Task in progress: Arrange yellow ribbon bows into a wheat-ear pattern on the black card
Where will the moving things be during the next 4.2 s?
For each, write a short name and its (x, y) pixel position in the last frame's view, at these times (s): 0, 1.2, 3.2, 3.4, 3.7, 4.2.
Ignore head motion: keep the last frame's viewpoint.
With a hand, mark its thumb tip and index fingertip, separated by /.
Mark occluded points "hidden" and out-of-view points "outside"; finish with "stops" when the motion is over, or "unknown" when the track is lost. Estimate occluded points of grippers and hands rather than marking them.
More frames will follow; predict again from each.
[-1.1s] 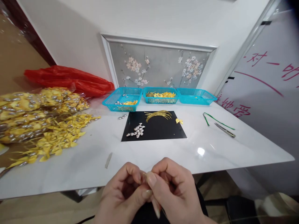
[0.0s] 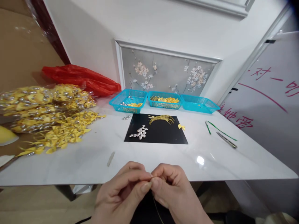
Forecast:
thin yellow thread with needle: (156, 204) (165, 145) (206, 163) (151, 170) (154, 169) (161, 166)
left hand: (151, 178)/(152, 185) (133, 162)/(128, 163) (138, 162)/(135, 172) (149, 160)/(150, 172) (155, 160)/(156, 174) (144, 158)/(153, 163)
right hand: (148, 178)/(150, 190) (182, 134)/(179, 136) unknown

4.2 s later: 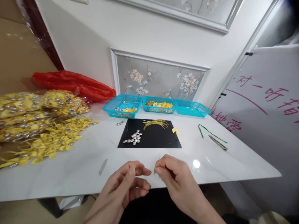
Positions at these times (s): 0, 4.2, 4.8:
thin yellow thread with needle: (153, 173) (188, 185) (138, 190)
left hand: (137, 165)/(146, 170) (85, 196)/(69, 202) unknown

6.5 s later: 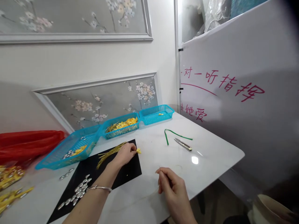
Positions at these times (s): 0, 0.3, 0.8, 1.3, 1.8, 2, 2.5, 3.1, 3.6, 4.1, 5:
yellow ribbon bow: (138, 151) (138, 150) (113, 209) outside outside outside outside outside outside outside outside
left hand: (140, 148)/(139, 144) (140, 151)/(140, 149) (101, 219)/(105, 216) outside outside outside outside outside outside outside outside
right hand: (160, 171)/(155, 174) (162, 171)/(160, 165) (99, 217)/outside outside outside outside outside outside outside outside outside

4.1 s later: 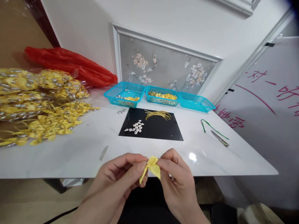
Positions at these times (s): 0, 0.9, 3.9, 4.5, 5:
yellow ribbon bow: (152, 167) (155, 168) (148, 150) stops
thin yellow thread with needle: hidden hidden (198, 158) (164, 189) (160, 180)
shiny silver bead: hidden hidden (149, 136) (141, 163) (147, 167)
left hand: (146, 163)/(145, 163) (152, 165)/(151, 168) (148, 135)/(145, 132) (145, 165)/(139, 159) (148, 169)/(142, 163)
right hand: (161, 165)/(148, 165) (160, 163)/(150, 167) (207, 164)/(199, 162) (169, 166)/(159, 175) (164, 160)/(156, 168)

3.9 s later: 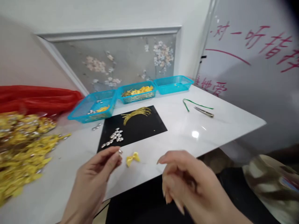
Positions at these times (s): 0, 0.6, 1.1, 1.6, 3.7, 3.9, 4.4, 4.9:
yellow ribbon bow: (133, 159) (133, 159) (133, 159) (133, 159) (132, 163) (132, 162) (131, 161) (125, 170)
thin yellow thread with needle: (156, 168) outside (118, 217) hidden hidden (145, 161) (139, 167) (131, 201)
shiny silver bead: (120, 151) (87, 207) (108, 201) (114, 197) (131, 167) (130, 168) (134, 168) (122, 181)
left hand: (116, 152)/(115, 148) (86, 213)/(90, 199) (107, 205)/(105, 196) (115, 197)/(116, 191) (128, 164)/(126, 158) (124, 163)/(125, 161) (126, 165)/(127, 164) (120, 175)/(122, 167)
right hand: (167, 172)/(159, 172) (124, 194)/(110, 215) (123, 185)/(112, 201) (123, 192)/(107, 199) unknown

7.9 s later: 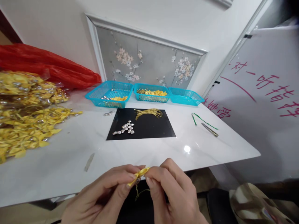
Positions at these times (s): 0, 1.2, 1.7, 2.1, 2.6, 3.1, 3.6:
yellow ribbon bow: (139, 175) (143, 174) (148, 182) (152, 192) (144, 193) (148, 190) (149, 191)
thin yellow thread with needle: (139, 193) (140, 198) (142, 205) (137, 217) (146, 196) (182, 158) (153, 180)
shiny silver bead: hidden hidden (144, 187) (146, 198) (138, 201) (142, 195) (143, 196)
right hand: (157, 177)/(144, 181) (152, 176)/(145, 173) (131, 185)/(139, 175) (142, 145)/(150, 147) (223, 107)/(221, 109) (202, 126)/(203, 126) (152, 178)/(151, 185)

